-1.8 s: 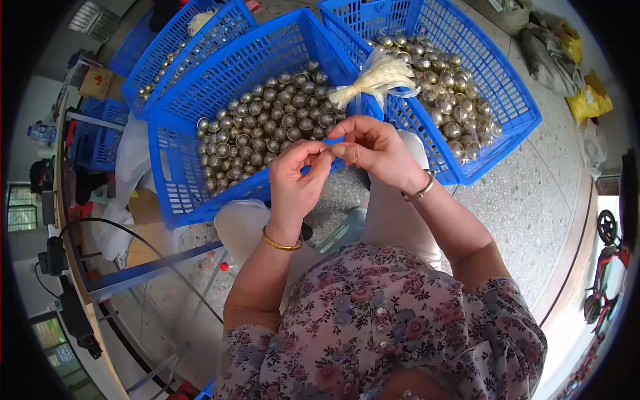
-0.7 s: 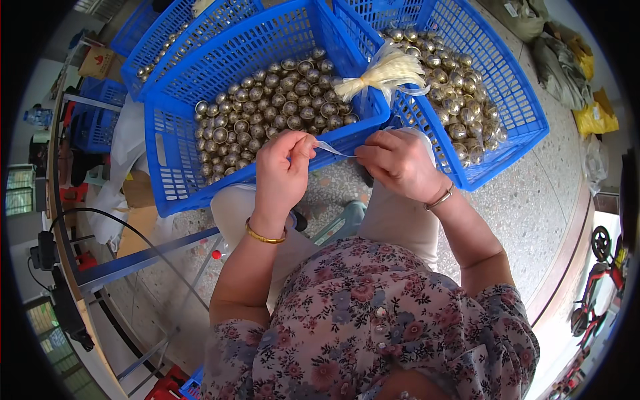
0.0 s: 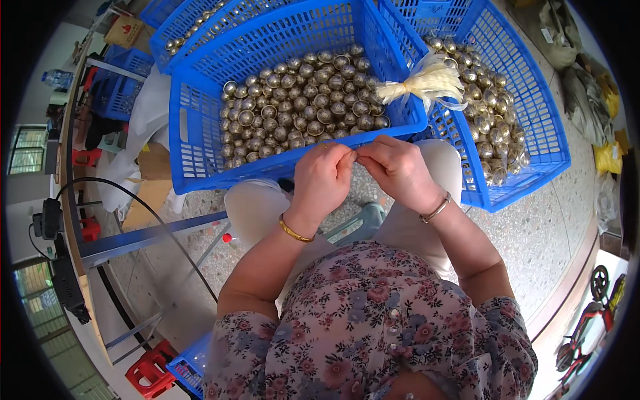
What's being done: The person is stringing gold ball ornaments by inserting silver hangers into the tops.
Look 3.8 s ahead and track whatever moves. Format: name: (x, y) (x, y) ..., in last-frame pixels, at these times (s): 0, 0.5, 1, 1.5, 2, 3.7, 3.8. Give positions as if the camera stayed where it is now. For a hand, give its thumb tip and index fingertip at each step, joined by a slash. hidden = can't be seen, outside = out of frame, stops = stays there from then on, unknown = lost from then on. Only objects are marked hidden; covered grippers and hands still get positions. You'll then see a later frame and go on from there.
sheer cream ribbon: (355, 153) hidden hidden hidden (355, 146) (370, 167) (370, 167)
gold perforated ball ornament: hidden hidden (261, 139) (262, 118) (334, 147) (356, 173) (356, 173)
left hand: (353, 157)/(349, 158) (254, 113)/(255, 110) (265, 147)/(258, 144) (267, 126)/(259, 114) (345, 163)/(334, 129) (365, 182)/(367, 169) (364, 181)/(366, 170)
right hand: (364, 161)/(362, 153) (349, 159)/(347, 158) (357, 167)/(348, 157) (342, 157)/(338, 153) (361, 151)/(358, 150) (379, 178)/(378, 176) (378, 177)/(378, 176)

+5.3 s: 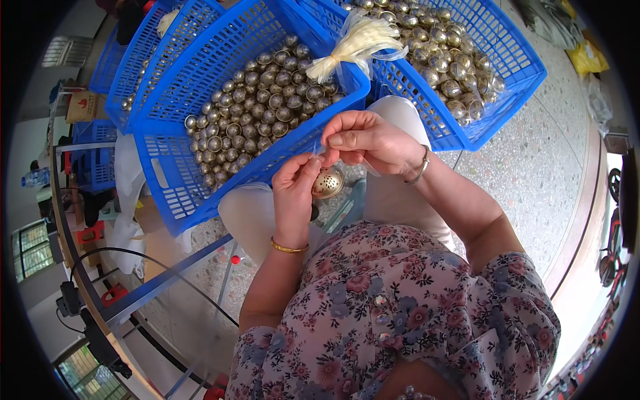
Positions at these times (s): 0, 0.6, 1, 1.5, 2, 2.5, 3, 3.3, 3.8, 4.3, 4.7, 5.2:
sheer cream ribbon: (320, 150) (326, 145) (327, 155) (326, 149) (325, 151) (328, 150) (332, 140) (314, 144) (312, 148) (329, 177) (325, 163) (311, 143)
gold perforated ball ornament: (326, 183) (321, 186) (326, 193) (347, 174) (333, 178) (329, 181) (323, 186) (337, 176) (346, 167) (357, 183) (350, 172) (324, 163)
left hand: (316, 160)/(321, 157) (307, 158)/(316, 156) (313, 157)/(322, 155) (324, 160)/(332, 158) (325, 156)/(325, 149) (326, 156)/(325, 154) (325, 158)/(330, 157) (316, 138)/(329, 144) (306, 139)/(309, 133) (336, 169)/(334, 154) (332, 155)/(329, 150) (308, 137)/(308, 135)
right hand: (333, 138)/(325, 142) (365, 137)/(355, 139) (331, 154)/(321, 137) (329, 148)/(327, 148) (325, 140)/(322, 139) (334, 146)/(332, 136) (341, 131)/(344, 131) (328, 164)/(330, 159) (334, 154)/(337, 144) (339, 180)/(325, 117) (335, 165)/(327, 125) (323, 151)/(319, 142)

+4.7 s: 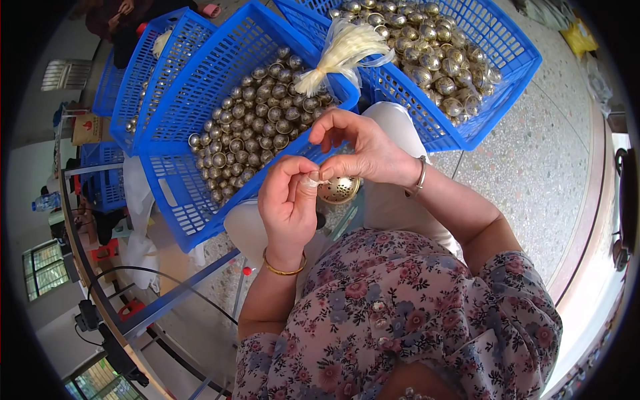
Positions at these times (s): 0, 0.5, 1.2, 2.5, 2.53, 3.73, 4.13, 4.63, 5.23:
sheer cream ribbon: (313, 180) (300, 161) (314, 162) (322, 166) (323, 167) (465, 49) hidden hidden hidden
gold perforated ball ornament: (338, 187) (314, 179) (330, 183) (351, 173) (351, 173) (460, 60) hidden hidden hidden
sheer cream ribbon: hidden hidden hidden hidden hidden hidden hidden (319, 71) (322, 33)
left hand: (318, 172)/(315, 168) (296, 155)/(296, 153) (307, 162)/(307, 157) (327, 171)/(322, 152) (327, 171)/(325, 157) (275, 179)/(281, 181) (289, 153)/(292, 152) (316, 91)/(310, 58) (317, 82)/(312, 72)
right hand: (322, 182)/(313, 141) (311, 168)/(308, 159) (326, 164)/(324, 167) (342, 164)/(339, 162) (341, 165)/(339, 163) (461, 36)/(455, 34) (385, 61)/(376, 56) (321, 80)/(328, 80) (331, 39)/(327, 36)

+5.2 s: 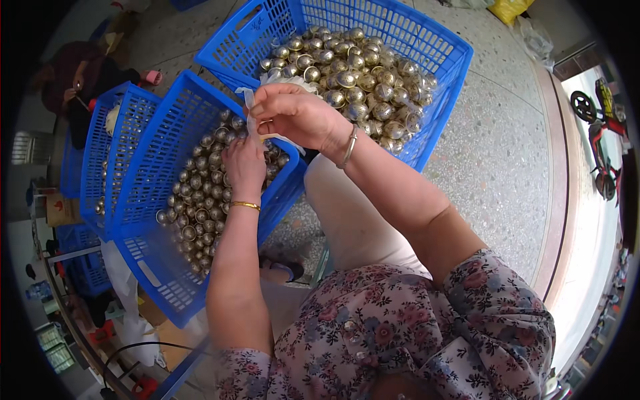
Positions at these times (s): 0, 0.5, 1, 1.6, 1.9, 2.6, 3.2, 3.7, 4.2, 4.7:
sheer cream ribbon: (249, 108) (270, 208) (248, 224) (277, 231) (270, 235) (269, 238) (254, 232) (261, 240) (248, 224) (255, 231)
left hand: (260, 145)/(254, 136) (261, 218)/(273, 209) (252, 242)/(255, 233) (274, 237)/(270, 230) (264, 241)/(262, 233) (268, 240)/(271, 238) (223, 239)/(227, 235) (258, 244)/(253, 244) (250, 227)/(245, 229) (198, 255)/(195, 252)
right hand: (258, 112)/(254, 110) (282, 232)/(282, 235) (280, 237)/(272, 222) (286, 234)/(286, 231) (276, 240)/(277, 237) (284, 238)/(271, 240) (306, 225)/(287, 225) (269, 245)/(255, 237) (262, 225)/(259, 223) (260, 225)/(255, 225)

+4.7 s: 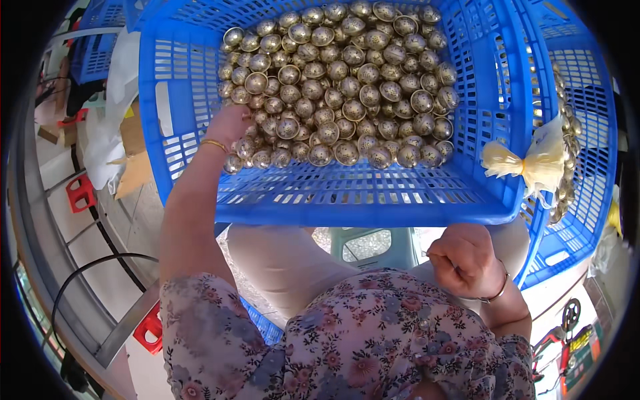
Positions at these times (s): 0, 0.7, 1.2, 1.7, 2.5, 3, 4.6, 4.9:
sheer cream ribbon: (427, 255) (422, 247) (437, 284) (432, 303) (431, 298) (428, 290) (457, 292) (454, 324)
gold perforated ball ornament: hidden (286, 94) (415, 272) (417, 301) (423, 294) (419, 294) (420, 319) (424, 334)
left hand: (249, 120)/(247, 111) (288, 110)/(286, 77) (413, 287)/(428, 247) (413, 306)/(436, 292) (424, 301)/(429, 301) (429, 291)/(434, 282) (423, 275)/(427, 270) (427, 282)/(432, 281)
right hand: (438, 254)/(437, 255) (434, 248)/(431, 250) (443, 293)/(435, 287) (437, 308)/(429, 304) (430, 304)/(422, 299) (426, 292)/(433, 287) (509, 312)/(502, 305) (492, 352)/(488, 346)

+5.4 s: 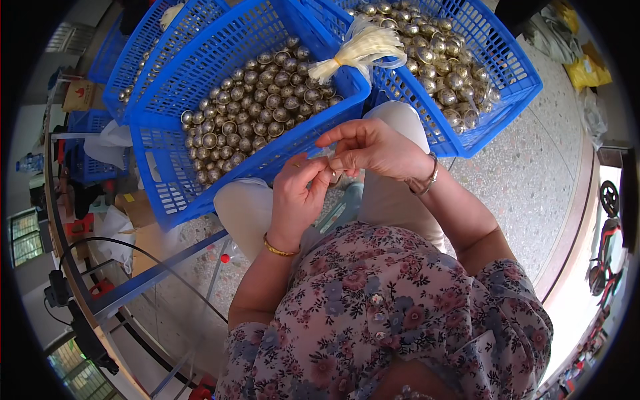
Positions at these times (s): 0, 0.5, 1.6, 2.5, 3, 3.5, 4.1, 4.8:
sheer cream ribbon: (325, 156) (329, 157) (322, 161) (302, 134) (299, 157) (309, 163) (305, 153) (315, 145)
gold perforated ball ornament: (333, 175) (336, 167) (328, 183) (311, 122) (323, 145) (336, 172) (322, 159) (328, 163)
left hand: (329, 169)/(328, 166) (331, 165)/(330, 165) (321, 155)/(332, 154) (305, 136)/(305, 129) (292, 149)/(294, 143) (314, 157)/(307, 141) (306, 144)/(302, 144) (312, 151)/(311, 146)
right hand: (335, 164)/(319, 146) (332, 157)/(331, 155) (336, 153)/(335, 150) (319, 161)/(323, 154) (315, 161)/(317, 155) (321, 156)/(319, 142) (321, 156)/(315, 143) (325, 150)/(323, 153)

